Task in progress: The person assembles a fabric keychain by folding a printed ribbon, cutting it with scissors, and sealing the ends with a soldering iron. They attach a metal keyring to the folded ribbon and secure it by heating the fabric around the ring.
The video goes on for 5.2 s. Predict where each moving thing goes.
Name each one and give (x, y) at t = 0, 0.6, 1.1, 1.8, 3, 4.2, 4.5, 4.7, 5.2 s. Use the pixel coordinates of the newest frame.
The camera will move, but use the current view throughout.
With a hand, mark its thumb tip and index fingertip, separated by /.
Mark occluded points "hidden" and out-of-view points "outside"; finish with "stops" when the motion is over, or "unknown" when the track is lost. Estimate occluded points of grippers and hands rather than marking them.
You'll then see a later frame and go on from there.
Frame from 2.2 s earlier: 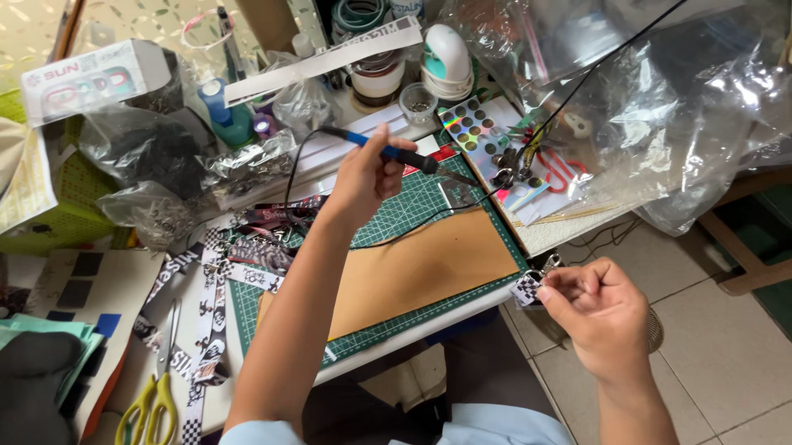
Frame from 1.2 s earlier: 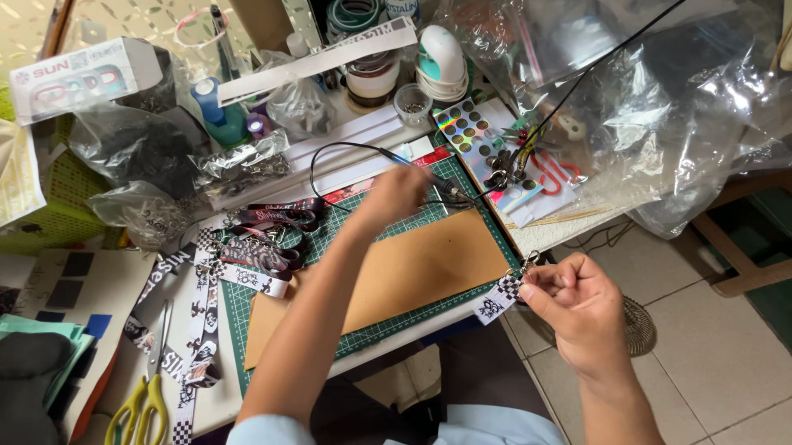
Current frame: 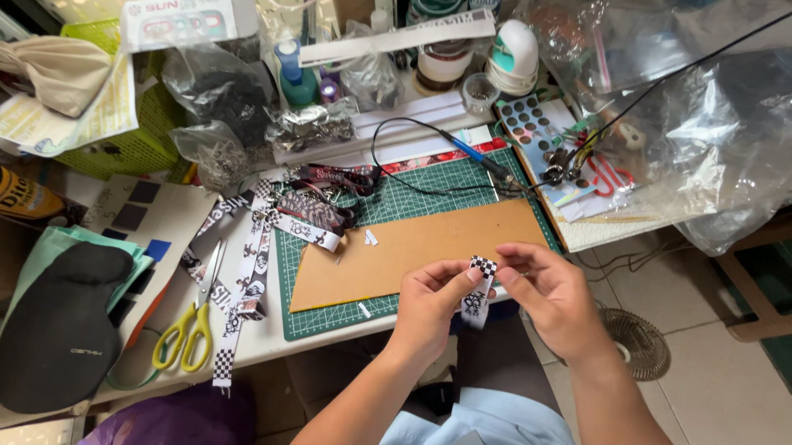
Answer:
short checkered ribbon keychain with metal clasp: (479, 284) (484, 297) (487, 286) (481, 289) (481, 293) (508, 266) (513, 267) (517, 269) (522, 265)
left hand: (475, 272)/(482, 268) (477, 284)/(487, 279) (506, 296)/(487, 269) (497, 299)/(485, 275) (495, 294)/(495, 285) (503, 259)/(480, 254) (513, 267)/(508, 256) (517, 272)/(515, 261) (518, 261)/(510, 251)
right hand: (510, 268)/(505, 247) (512, 273)/(506, 240) (519, 279)/(516, 249) (514, 290)/(524, 270) (514, 297)/(532, 295) (521, 273)/(512, 274) (525, 277)/(517, 277) (529, 279)/(522, 275) (534, 277)/(525, 270)

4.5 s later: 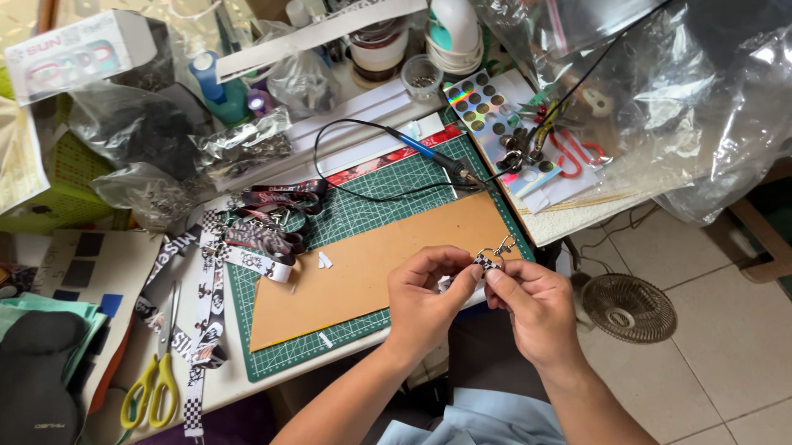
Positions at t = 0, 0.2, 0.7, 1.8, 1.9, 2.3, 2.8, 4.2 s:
blue soldering iron: (433, 156) (433, 156) (433, 156) (422, 146) (416, 150) (417, 252) (431, 265) (420, 149)
short checkered ribbon keychain with metal clasp: (480, 268) (485, 269) (490, 263) (526, 252) (527, 252) (529, 249) (528, 253) (528, 265)
left hand: (476, 272)/(471, 259) (481, 275)/(479, 263) (482, 262)/(474, 251) (426, 144)/(422, 153) (419, 152)/(418, 153) (428, 251)/(432, 236) (441, 270)/(445, 253) (434, 133)/(417, 168)
right hand: (496, 275)/(488, 275) (501, 276)/(493, 272) (505, 274)/(496, 266) (554, 248)/(552, 244) (556, 247)/(554, 245) (555, 247)/(553, 244) (552, 251)/(553, 247) (554, 262)/(552, 256)

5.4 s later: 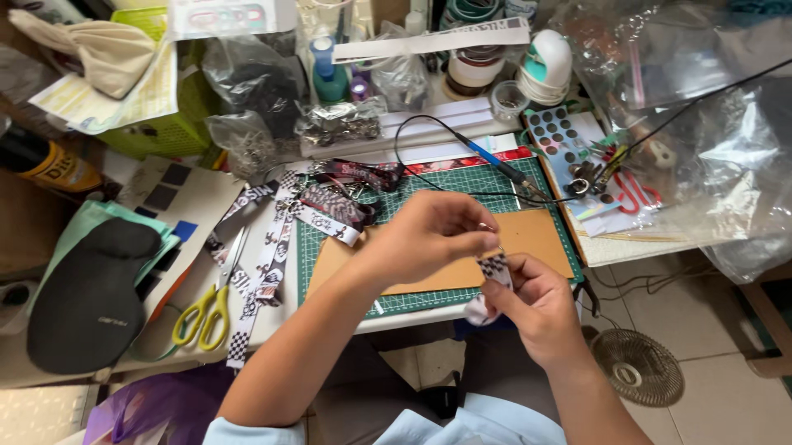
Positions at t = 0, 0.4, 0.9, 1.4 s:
short checkered ribbon keychain with metal clasp: (494, 277) (452, 271) (460, 286) (401, 258)
left hand: (492, 243)/(493, 237) (414, 247)/(417, 238) (383, 307)/(389, 301) (344, 253)/(344, 246)
right hand: (493, 283)/(488, 272) (476, 288)/(469, 279) (501, 282)/(508, 270) (451, 264)/(449, 251)

